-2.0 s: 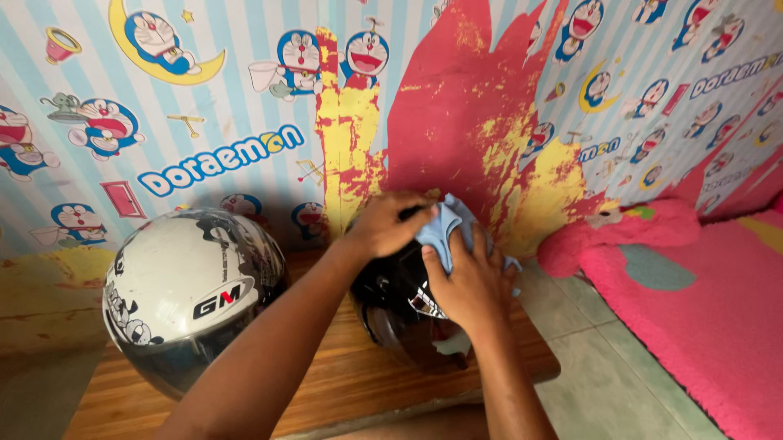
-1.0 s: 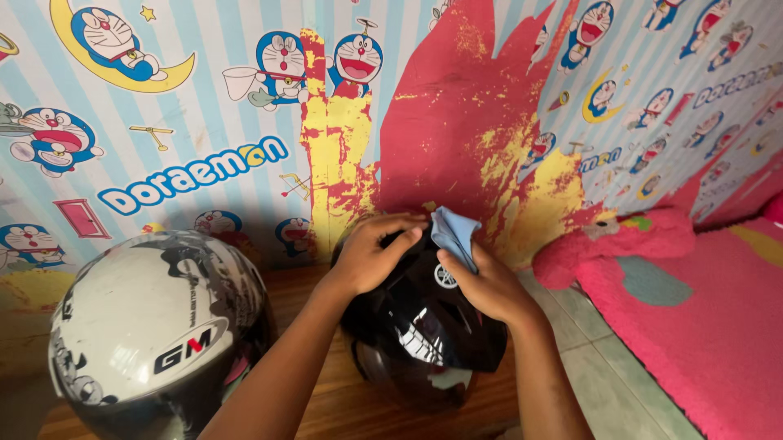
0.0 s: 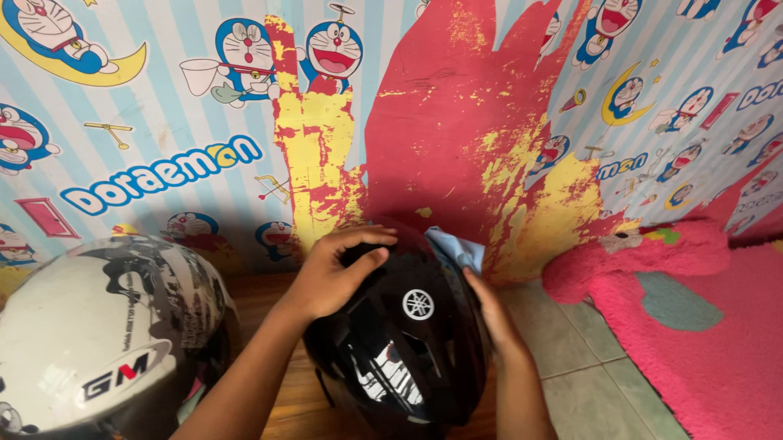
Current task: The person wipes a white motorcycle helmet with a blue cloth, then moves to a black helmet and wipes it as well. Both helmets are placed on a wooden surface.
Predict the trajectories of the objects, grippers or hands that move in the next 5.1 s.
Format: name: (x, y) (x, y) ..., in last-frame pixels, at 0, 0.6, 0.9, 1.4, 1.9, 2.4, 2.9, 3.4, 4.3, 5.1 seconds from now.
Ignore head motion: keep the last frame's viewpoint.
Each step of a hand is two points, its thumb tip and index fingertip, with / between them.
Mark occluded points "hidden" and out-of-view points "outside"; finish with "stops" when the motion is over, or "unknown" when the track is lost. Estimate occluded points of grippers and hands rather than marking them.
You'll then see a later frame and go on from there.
light blue cloth: (458, 251) (444, 247) (486, 285) (398, 320) (388, 322) (416, 331) (389, 368) (456, 257) (503, 340) (429, 427)
glossy black helmet: (398, 330) (396, 338) (393, 340) (387, 346) (384, 343) (386, 343) (391, 337) (394, 342) (387, 345) (400, 332)
left hand: (382, 255)/(392, 242) (380, 251)/(391, 248) (377, 251)/(390, 252) (378, 245)/(390, 253) (370, 238)/(391, 253) (355, 232)/(391, 254) (343, 227)/(389, 253) (353, 226)/(392, 252) (367, 224)/(383, 239) (375, 234)/(388, 240)
right hand: (470, 272)/(444, 274) (450, 269)/(442, 266) (490, 313)/(478, 299) (416, 359)/(399, 317) (385, 370)/(404, 354) (426, 377)/(414, 328) (404, 410)/(364, 366) (458, 284)/(454, 270) (495, 368)/(482, 361) (414, 413)/(417, 383)

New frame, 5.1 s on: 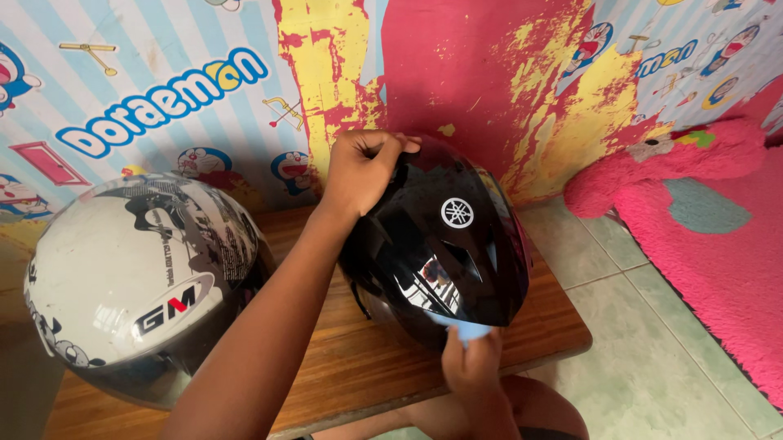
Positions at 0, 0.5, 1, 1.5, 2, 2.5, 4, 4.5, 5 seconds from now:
light blue cloth: (469, 329) (371, 319) (469, 327) (529, 298) (425, 244) (461, 315) (475, 293) (429, 309) (416, 242)
left hand: (399, 140)/(414, 145) (400, 141)/(415, 147) (397, 138)/(412, 145) (399, 141)/(414, 147) (377, 122)/(408, 149) stops
right hand: (452, 318)/(453, 291) (388, 328)/(375, 310) (455, 307)/(453, 289) (490, 301)/(490, 283) (432, 300)/(403, 249) (478, 357)/(443, 309) (511, 321)/(474, 294) (449, 365)/(410, 322) (421, 296)/(394, 252)

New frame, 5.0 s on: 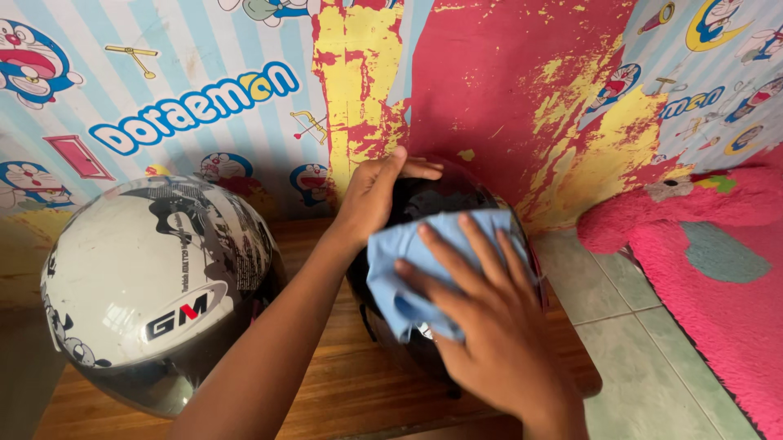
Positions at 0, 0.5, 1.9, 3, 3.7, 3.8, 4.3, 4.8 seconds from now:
light blue cloth: (438, 266) (474, 201) (537, 211) (403, 266) (500, 220) (513, 208) (514, 234) (479, 185)
glossy black helmet: (443, 271) (445, 273) (448, 268) (445, 275) (435, 278) (435, 280) (435, 268) (420, 268)
left hand: (402, 145)/(436, 173) (403, 145)/(436, 172) (406, 144)/(436, 171) (388, 140)/(429, 175) (420, 161)/(433, 170) (423, 162)/(431, 172) (448, 197)/(419, 156) (434, 195)/(426, 155)
right hand: (438, 321)/(415, 274) (482, 242)/(483, 200) (540, 249)/(510, 248) (408, 330)/(370, 268) (506, 249)/(506, 223) (518, 234)/(518, 222) (511, 253)/(486, 242) (490, 209)/(482, 194)

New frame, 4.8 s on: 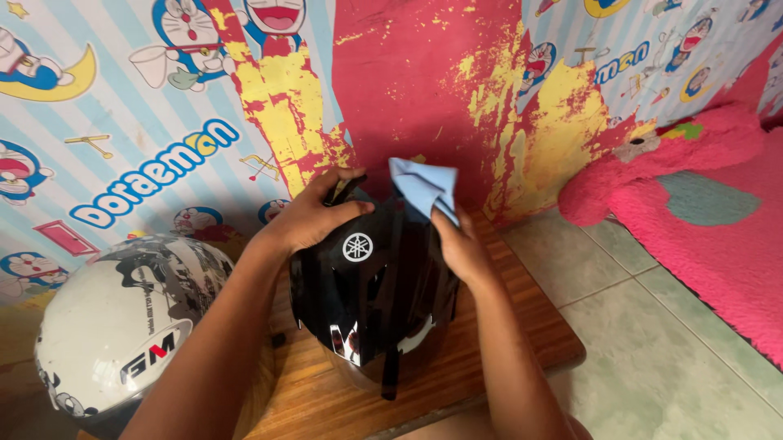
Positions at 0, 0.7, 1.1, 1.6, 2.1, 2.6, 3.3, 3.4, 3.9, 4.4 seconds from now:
light blue cloth: (425, 189) (404, 254) (422, 262) (406, 249) (400, 247) (378, 258) (378, 237) (400, 222) (382, 251) (398, 240)
left hand: (368, 209)/(361, 173) (365, 204)/(361, 175) (366, 202)/(363, 176) (360, 201)/(361, 174) (359, 200)/(363, 173) (354, 189)/(363, 175) (347, 183)/(359, 174) (350, 182)/(362, 173) (359, 201)/(362, 173) (358, 201)/(361, 175)
right hand: (436, 209)/(433, 197) (392, 274)/(400, 232) (418, 283)/(421, 231) (394, 263)/(411, 197) (404, 227)/(404, 184) (366, 260)/(382, 204) (372, 235)/(387, 186) (402, 216)/(410, 182) (365, 258)/(391, 199) (394, 249)/(412, 201)

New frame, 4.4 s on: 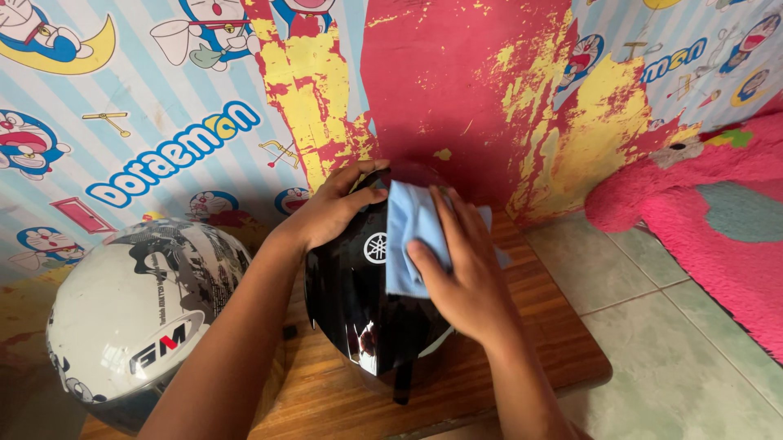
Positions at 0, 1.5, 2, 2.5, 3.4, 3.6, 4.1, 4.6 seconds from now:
light blue cloth: (423, 238) (429, 174) (482, 219) (483, 288) (410, 274) (408, 273) (410, 254) (382, 280)
left hand: (382, 195)/(385, 167) (355, 159)/(363, 162) (361, 160)/(359, 163) (355, 162)/(372, 165) (361, 166)/(368, 165) (362, 164)/(362, 163) (364, 168)/(366, 166) (370, 170)/(371, 167)
right hand: (419, 248)/(440, 198) (432, 167)/(429, 160) (492, 217)/(463, 223) (488, 284)/(477, 274) (405, 274)/(403, 218) (408, 276)/(408, 209) (415, 256)/(399, 203) (367, 301)/(362, 232)

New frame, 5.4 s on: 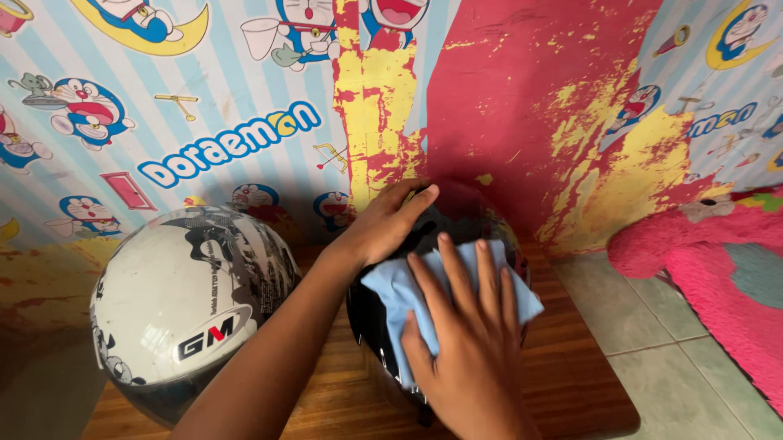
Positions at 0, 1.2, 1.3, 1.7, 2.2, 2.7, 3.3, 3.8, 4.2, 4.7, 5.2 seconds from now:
light blue cloth: (438, 296) (430, 347) (429, 353) (445, 331) (458, 336) (475, 325) (493, 272) (448, 268) (450, 257) (455, 233) (456, 221)
left hand: (431, 191)/(423, 183) (431, 194)/(422, 186) (431, 194)/(423, 186) (430, 195)/(422, 187) (430, 192)/(422, 184) (429, 189)/(422, 182) (432, 196)/(423, 182) (429, 201)/(422, 183) (428, 199)/(422, 185) (426, 190)/(421, 183) (413, 172)/(412, 182)
right hand: (412, 318)/(418, 261) (399, 355)/(413, 290) (394, 353)/(407, 297) (416, 339)/(439, 273) (464, 340)/(478, 287) (481, 333)/(499, 289) (489, 264)/(498, 230) (448, 269)/(462, 224) (434, 261)/(458, 214) (466, 244)/(471, 209) (464, 225)/(460, 192)

